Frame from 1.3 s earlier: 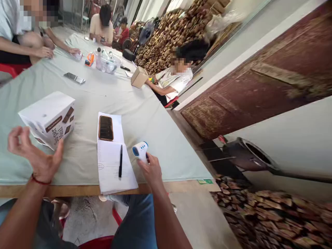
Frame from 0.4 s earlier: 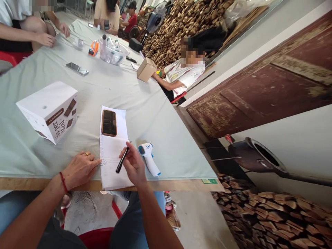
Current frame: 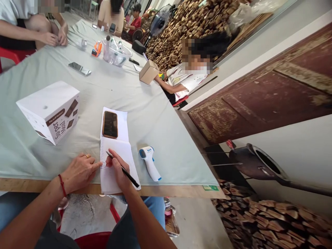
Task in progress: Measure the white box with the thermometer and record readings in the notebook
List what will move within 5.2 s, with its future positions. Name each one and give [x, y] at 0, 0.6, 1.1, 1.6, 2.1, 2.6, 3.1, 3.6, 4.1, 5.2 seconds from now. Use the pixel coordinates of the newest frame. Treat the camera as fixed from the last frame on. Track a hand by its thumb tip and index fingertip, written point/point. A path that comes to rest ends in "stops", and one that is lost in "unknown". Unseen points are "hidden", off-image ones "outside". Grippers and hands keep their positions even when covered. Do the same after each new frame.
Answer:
white and blue infrared thermometer: [149, 163] [149, 163] [149, 163] [149, 163] [149, 163] [149, 163] [149, 163] [149, 163] [149, 163] [147, 155]
black pen: [123, 170] [123, 175] [123, 168] [122, 169] [123, 168] [124, 168] [124, 168] [126, 169] [125, 168] [124, 159]
left hand: [95, 168]/[101, 166] [98, 168]/[100, 167] [98, 168]/[100, 168] [98, 168]/[99, 167] [98, 168]/[100, 167] [99, 169]/[101, 167] [98, 168]/[101, 166] [98, 169]/[100, 167] [98, 168]/[101, 166] [65, 130]/[41, 120]
right hand: [114, 159]/[108, 151] [108, 162]/[107, 163] [108, 163]/[106, 163] [107, 163]/[105, 163] [108, 163]/[106, 163] [109, 162]/[107, 164] [109, 162]/[107, 163] [110, 162]/[109, 164] [110, 162]/[108, 164] [141, 158]/[145, 158]

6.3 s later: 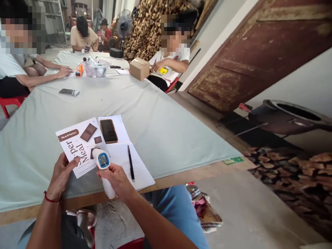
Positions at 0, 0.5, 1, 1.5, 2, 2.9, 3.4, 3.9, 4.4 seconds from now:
white Super Meal box: [82, 145] [80, 143] [45, 135] [47, 138] stops
white and blue infrared thermometer: [104, 169] [111, 167] [145, 153] [159, 148] [158, 154] stops
left hand: [82, 157]/[76, 151] [83, 157]/[74, 150] [61, 151]/[31, 146] [94, 163]/[95, 155] [104, 179]/[112, 172] [104, 177]/[111, 175] [106, 177]/[111, 175] stops
right hand: [99, 171]/[100, 175] [102, 170]/[104, 173] [136, 156]/[133, 151] [141, 152]/[143, 148] [134, 157]/[128, 147] [115, 168]/[113, 170] stops

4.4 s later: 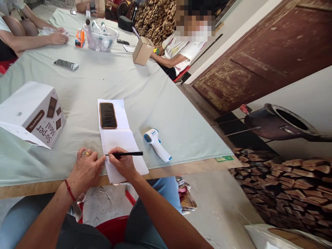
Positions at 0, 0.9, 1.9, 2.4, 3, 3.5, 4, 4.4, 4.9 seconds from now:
white Super Meal box: [34, 114] [34, 114] [34, 114] [34, 114] [45, 119] [79, 135] [79, 135] [76, 134] [61, 127]
white and blue infrared thermometer: [157, 144] [157, 144] [157, 144] [157, 144] [147, 141] [96, 141] [95, 141] [99, 144] [143, 142]
left hand: [100, 163]/[105, 160] [100, 163]/[105, 159] [100, 163]/[105, 160] [91, 154]/[91, 146] [51, 136]/[40, 133] [69, 148]/[66, 139] [69, 146]/[66, 137] [65, 144]/[60, 135] unknown
right hand: [111, 154]/[109, 156] [112, 154]/[110, 156] [113, 153]/[112, 155] [134, 143]/[125, 134] [142, 144]/[137, 146] [90, 143]/[92, 151] [90, 143]/[90, 148] [95, 145]/[94, 149] [138, 145]/[133, 140]

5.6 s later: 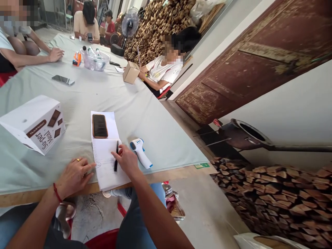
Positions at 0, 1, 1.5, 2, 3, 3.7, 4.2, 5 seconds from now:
black pen: [116, 156] [117, 168] stops
right hand: [116, 151]/[117, 147] [102, 165]/[100, 167] [101, 165]/[98, 168] [102, 165]/[99, 167] [102, 165]/[99, 168] [104, 165]/[101, 168] stops

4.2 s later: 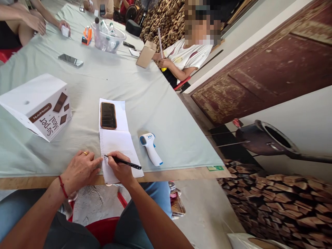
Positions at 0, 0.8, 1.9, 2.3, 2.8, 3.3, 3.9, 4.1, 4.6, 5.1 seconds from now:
white Super Meal box: [38, 107] [38, 107] [39, 106] [69, 125] [77, 131] [78, 132] [41, 106] stops
white and blue infrared thermometer: [150, 148] [150, 148] [147, 141] [138, 148] [106, 145] [107, 146] [147, 143] [159, 146] [146, 142] [150, 150]
black pen: [123, 161] [124, 161] [125, 151] [125, 151] [125, 151] [125, 151] [125, 151] [125, 151] [125, 151] [129, 151]
left hand: [96, 167]/[101, 161] [96, 167]/[101, 162] [54, 130]/[41, 123] [61, 134]/[56, 128] [72, 141]/[66, 132] [73, 143]/[67, 131] [55, 129]/[41, 120] unknown
right hand: [110, 157]/[106, 159] [111, 156]/[108, 158] [144, 146]/[149, 142] [131, 151]/[124, 151] [96, 146]/[94, 154] [98, 147]/[96, 154] [137, 146]/[133, 144] [148, 148]/[143, 144] [143, 147]/[145, 140] [129, 145]/[123, 136]

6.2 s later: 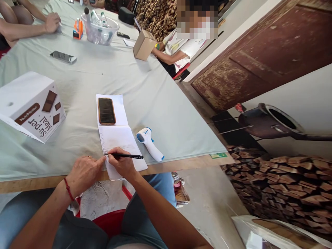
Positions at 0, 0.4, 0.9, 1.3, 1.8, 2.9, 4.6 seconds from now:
white and blue infrared thermometer: [149, 144] [149, 144] [149, 144] [149, 144] [149, 144] [149, 144] [138, 133]
black pen: [124, 156] [125, 156] [125, 157] [125, 156] [125, 156] [128, 155] [124, 144]
right hand: [110, 155]/[108, 156] [110, 156]/[109, 157] [110, 155]/[109, 157] [111, 155]/[109, 157] [111, 156]/[110, 157] [113, 155]/[112, 155] [131, 140]/[132, 132]

